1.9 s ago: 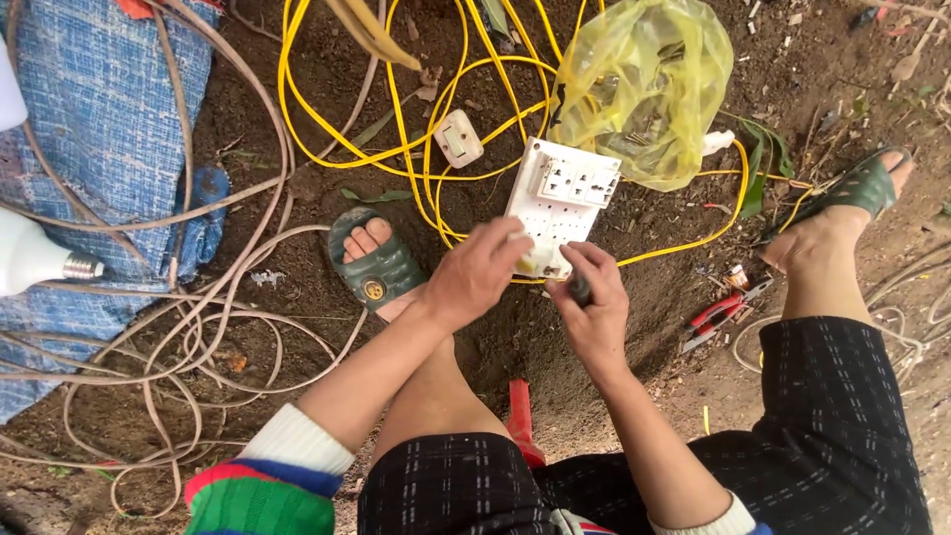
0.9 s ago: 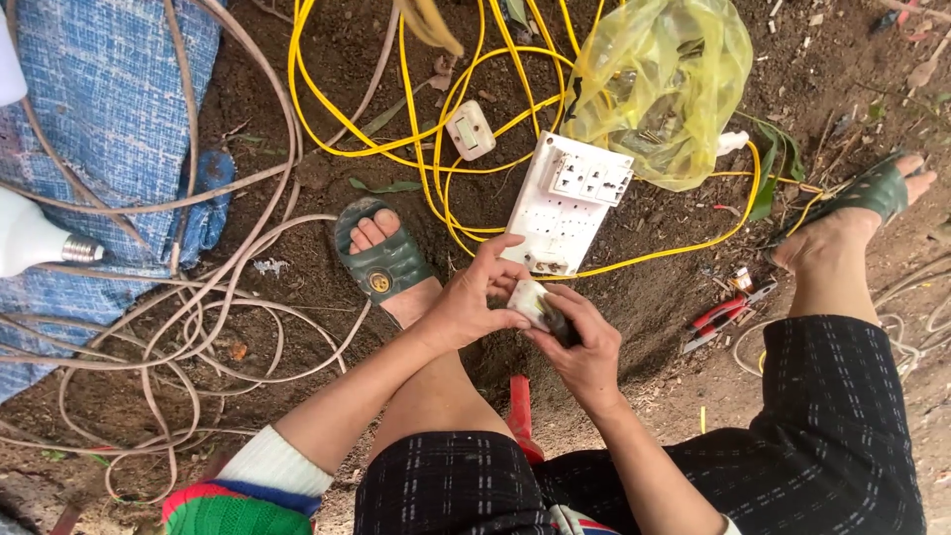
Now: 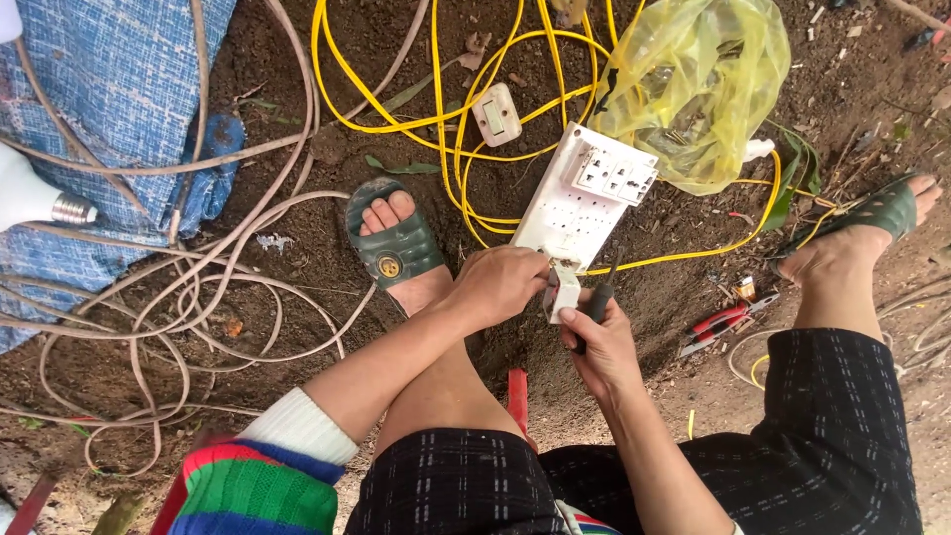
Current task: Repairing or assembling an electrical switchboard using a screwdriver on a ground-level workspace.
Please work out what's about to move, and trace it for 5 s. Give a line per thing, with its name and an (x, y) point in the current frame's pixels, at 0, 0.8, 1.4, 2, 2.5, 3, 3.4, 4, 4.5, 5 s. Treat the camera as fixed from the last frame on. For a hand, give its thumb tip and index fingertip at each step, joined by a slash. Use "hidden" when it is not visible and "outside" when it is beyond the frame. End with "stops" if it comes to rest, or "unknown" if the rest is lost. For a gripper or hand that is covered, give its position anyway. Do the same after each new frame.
small white switch with yellow rocker: (563, 293) (587, 264) (610, 239) (624, 244) (611, 247) (594, 231) (593, 226) (594, 219) stops
black-handled screwdriver: (599, 299) (618, 281) (631, 262) (647, 268) (639, 268) (619, 253) (615, 247) (614, 241) (615, 238) (616, 233)
left hand: (545, 278)/(545, 280) (518, 265)/(524, 256) (479, 258)/(483, 247) stops
right hand: (558, 311)/(575, 296) (587, 275)/(593, 272) (608, 247)/(616, 253) (626, 250)/(635, 260) (604, 259)/(621, 253) (596, 239)/(603, 240) (593, 230)/(604, 236) (589, 225)/(604, 230) (586, 224)/(604, 226) (589, 224)/(607, 221)

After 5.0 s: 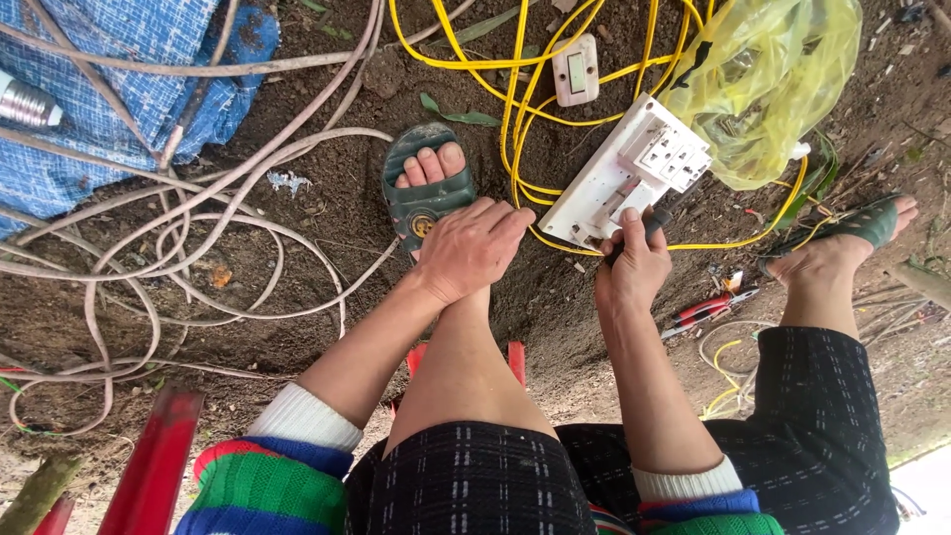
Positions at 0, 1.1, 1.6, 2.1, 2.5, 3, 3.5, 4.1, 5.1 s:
black-handled screwdriver: (654, 221) (651, 223) (649, 219) (646, 206) (639, 206) (641, 220) (639, 250) (642, 246) (650, 237)
left hand: (518, 231)/(527, 221) (519, 233)/(529, 221) (521, 232)/(528, 220) (522, 232)/(530, 218) (613, 201)/(629, 187) (594, 210)/(628, 183) (583, 214)/(625, 186) stops
right hand: (629, 208)/(643, 207) (621, 208)/(636, 211) (609, 196)/(636, 206) (597, 190)/(630, 208) (588, 193)/(610, 211) (607, 220)/(616, 220) (634, 265)/(647, 249) (637, 268)/(649, 246) (655, 261)/(667, 260)

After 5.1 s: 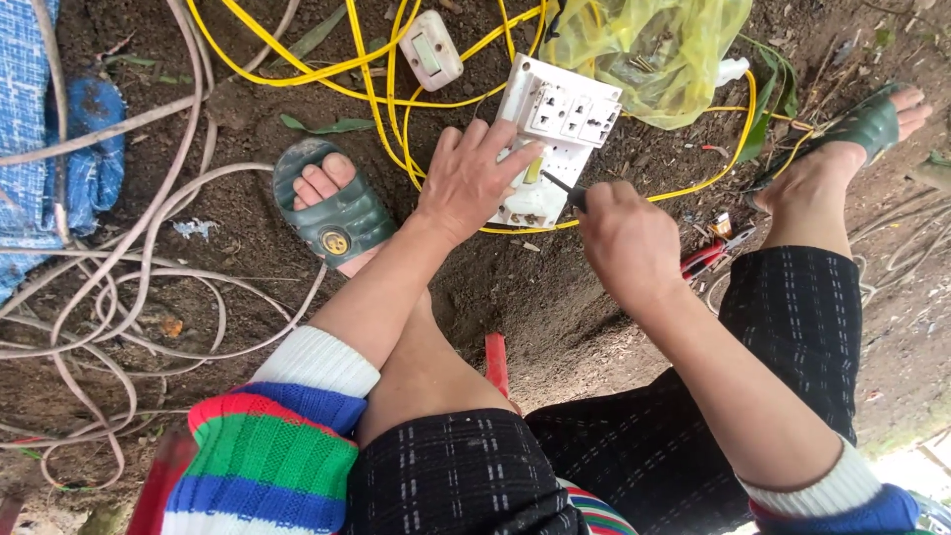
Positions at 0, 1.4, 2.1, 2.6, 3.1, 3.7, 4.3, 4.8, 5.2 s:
small white switch with yellow rocker: (530, 169) (533, 165) (587, 154) stops
black-handled screwdriver: (575, 195) (573, 194) hidden hidden hidden (822, 345) (748, 121) (664, 58) (779, 52)
left hand: (508, 186)/(536, 147) (507, 186)/(537, 145) (481, 202)/(473, 125) (305, 436)/(378, 391) unknown
right hand: (587, 219)/(599, 216) (589, 220)/(592, 210) (816, 353)/(838, 323) (720, 251)/(739, 224) (877, 195)/(915, 143) (764, 345)/(757, 320) (725, 120)/(723, 108) (674, 68)/(675, 38) (737, 46)/(746, 38)

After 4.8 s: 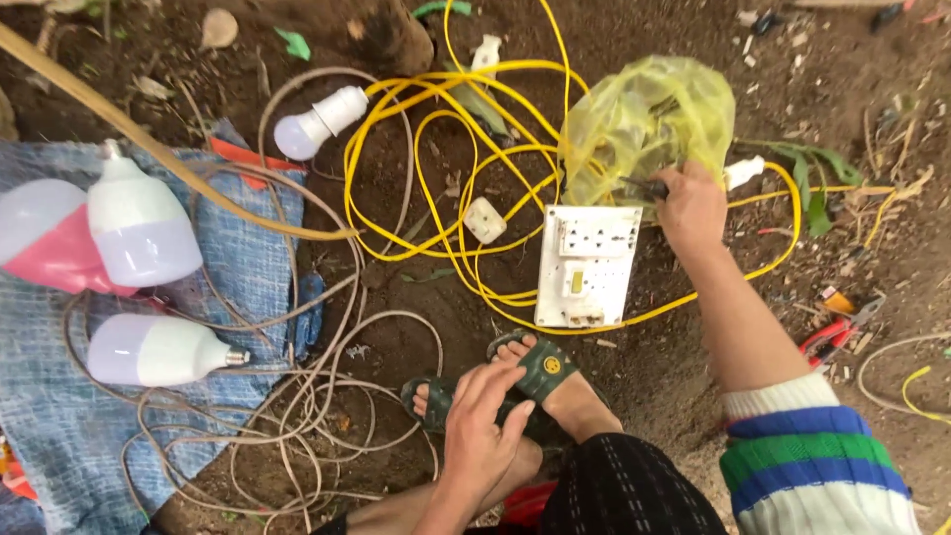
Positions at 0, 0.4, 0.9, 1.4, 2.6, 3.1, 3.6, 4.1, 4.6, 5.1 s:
black-handled screwdriver: (651, 189) (701, 183) (579, 324) (574, 348) (590, 287) (579, 283) (610, 266) (602, 289) (599, 285) (595, 285)
left hand: (526, 398)/(522, 370) (533, 365)/(532, 337) (527, 350)/(537, 358) (524, 363)/(525, 365) (560, 287)/(566, 253) stops
right hand: (663, 194)/(655, 174) (667, 185)/(670, 180) (532, 349)/(536, 337) (538, 362)/(538, 356) (578, 284)/(575, 276) (575, 281)/(572, 276) (605, 285)/(606, 255) (614, 307)/(610, 287) (612, 302)/(609, 284) (607, 302)/(609, 287)

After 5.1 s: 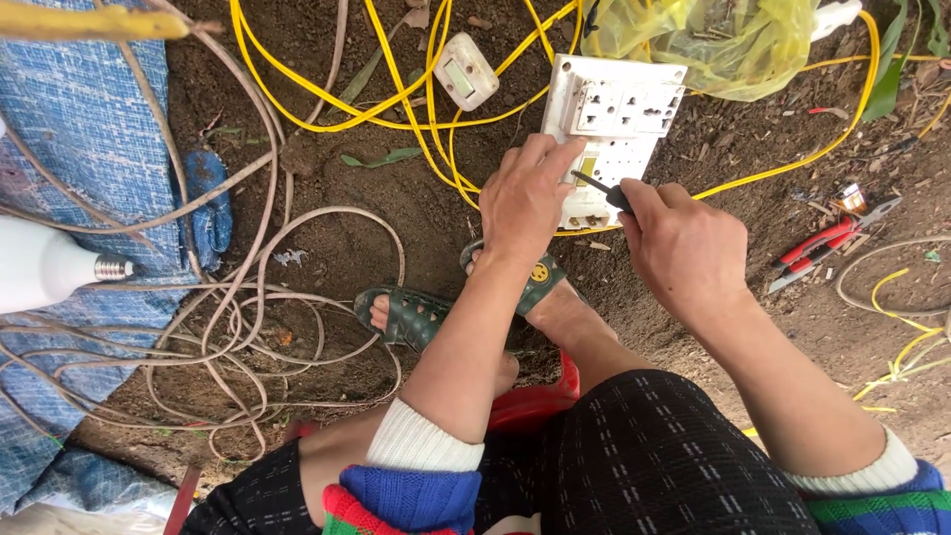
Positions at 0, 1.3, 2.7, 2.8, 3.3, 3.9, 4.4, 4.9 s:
black-handled screwdriver: (614, 195) (598, 191) (594, 202) (605, 196) (604, 194) (603, 199) (603, 202) (596, 207)
right hand: (628, 219)/(631, 198) (619, 218)/(633, 217) (610, 238)/(617, 215) (604, 219)/(623, 200) (609, 222)/(617, 196) (620, 243)/(625, 194) (618, 245)/(621, 200) (607, 255)/(602, 215)

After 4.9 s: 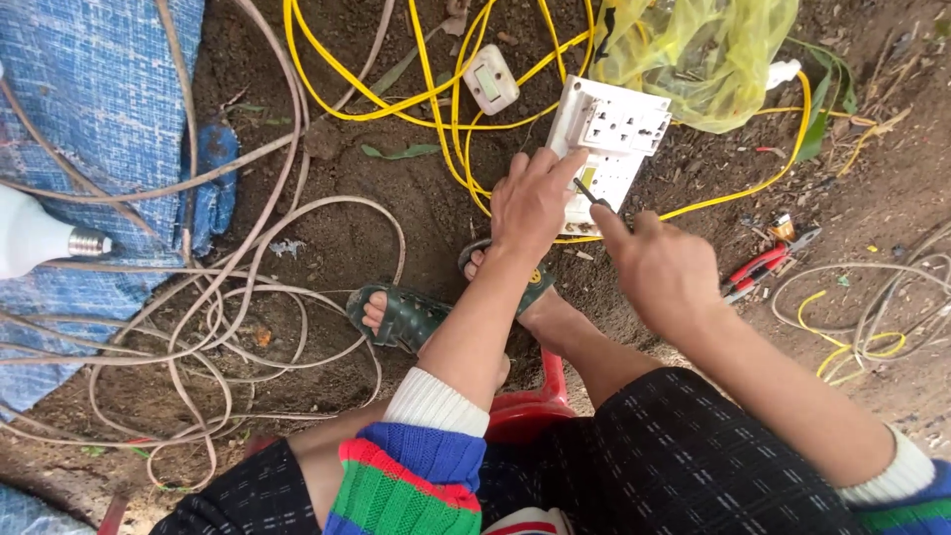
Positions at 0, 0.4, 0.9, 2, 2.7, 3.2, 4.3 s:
black-handled screwdriver: (599, 205) (606, 200) (601, 200) (600, 197) (595, 202) (600, 200) (623, 206)
right hand: (608, 248)/(603, 213) (617, 226)/(618, 199) (610, 225)/(611, 198) (612, 226)/(601, 189) (610, 229)/(604, 213) (608, 227)/(607, 210) (636, 219)/(630, 194)

